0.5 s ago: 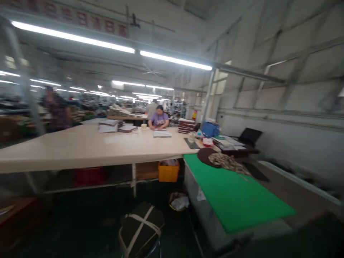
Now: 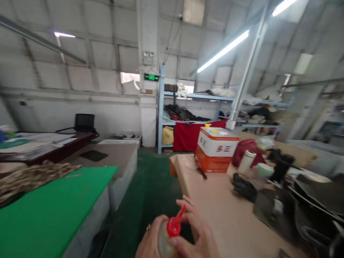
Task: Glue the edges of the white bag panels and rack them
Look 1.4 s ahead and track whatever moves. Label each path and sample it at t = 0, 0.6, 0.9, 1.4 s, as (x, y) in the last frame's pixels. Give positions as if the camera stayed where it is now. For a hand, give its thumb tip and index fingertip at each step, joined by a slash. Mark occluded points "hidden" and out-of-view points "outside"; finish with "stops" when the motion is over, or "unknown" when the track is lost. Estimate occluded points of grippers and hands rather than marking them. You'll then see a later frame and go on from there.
translucent plastic squeeze bottle: hidden (179, 186) (175, 166) (182, 159)
red nozzle cap: (174, 226) (184, 174) (178, 156) (184, 150)
right hand: (173, 239)/(173, 224) (182, 176)/(183, 174) (177, 156)/(177, 158) (184, 151)/(183, 150)

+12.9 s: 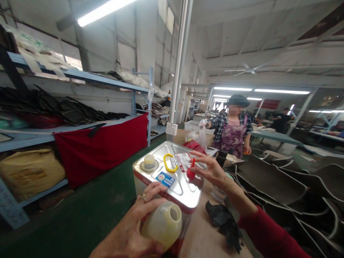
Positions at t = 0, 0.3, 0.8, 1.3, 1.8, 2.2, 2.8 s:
translucent plastic squeeze bottle: (162, 225) (159, 234) (153, 245) (149, 246) (151, 242) outside outside
red nozzle cap: (191, 173) (189, 175) (187, 181) (213, 161) (195, 154) (190, 152) (178, 171)
large orange and white glue tin: (169, 188) (168, 190) (164, 197) (165, 196) (165, 188) (160, 197) (164, 213)
left hand: (163, 257)/(170, 207) outside/(167, 211) outside/(161, 221) outside/(159, 221) outside/(156, 223) outside/(140, 245) unknown
right hand: (191, 170)/(189, 165) (188, 172)/(187, 173) (188, 179)/(187, 177) (216, 157)/(209, 156) (191, 150)/(191, 149) (188, 154)/(186, 156) (175, 171)/(178, 165)

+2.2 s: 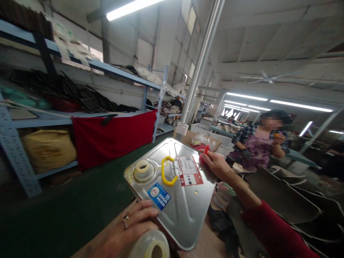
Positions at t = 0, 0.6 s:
translucent plastic squeeze bottle: (150, 248) outside
red nozzle cap: (204, 153) (199, 166)
large orange and white glue tin: (172, 190) (171, 206)
left hand: (144, 245)/(157, 227) outside
right hand: (202, 154)/(198, 155) (192, 168)/(192, 162)

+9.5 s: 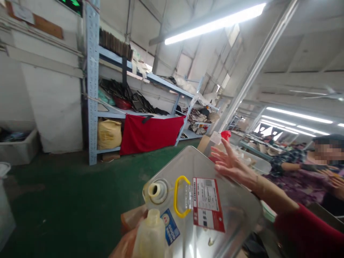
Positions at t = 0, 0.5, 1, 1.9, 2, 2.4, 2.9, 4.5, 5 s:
translucent plastic squeeze bottle: hidden outside (120, 254) outside outside (99, 248) (100, 250) outside outside
red nozzle cap: (226, 135) (205, 138) (187, 130) (164, 137) (162, 137) (155, 140) (143, 146) hidden (111, 170)
large orange and white glue tin: (199, 211) (193, 214) (181, 198) (166, 200) (164, 201) (155, 210) (143, 221) hidden outside
right hand: (217, 165)/(223, 140) (198, 167)/(206, 141) (183, 165)/(189, 136) (165, 161)/(169, 140) (163, 162)/(168, 141) (155, 167)/(162, 143) (142, 178)/(152, 149) unknown

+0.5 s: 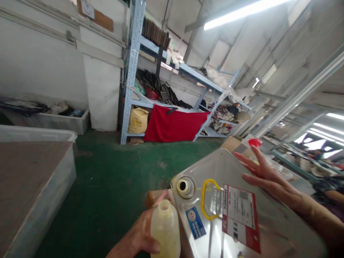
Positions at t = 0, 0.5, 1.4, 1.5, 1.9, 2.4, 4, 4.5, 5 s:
translucent plastic squeeze bottle: (165, 231) (167, 225) (139, 235) (141, 227) (139, 213) (141, 215) (132, 224) (130, 226) (132, 227)
red nozzle cap: (255, 143) (235, 132) (205, 134) (203, 134) (197, 136) (186, 140) hidden (156, 155) (154, 157)
large orange and white glue tin: (231, 215) (221, 197) (202, 194) (201, 195) (193, 200) (182, 206) hidden (152, 225) (150, 227)
left hand: (155, 256)/(172, 201) (160, 257)/(178, 212) outside/(151, 215) (135, 247)/(148, 214) (144, 221)/(139, 203) (147, 221)/(141, 203) (134, 229)/(130, 215) (132, 232)/(129, 218) (136, 231)/(129, 219)
right hand: (245, 173)/(251, 146) (228, 167)/(233, 138) (206, 159)/(208, 138) (205, 159)/(207, 139) (197, 162)/(201, 139) (185, 169)/(191, 144) unknown

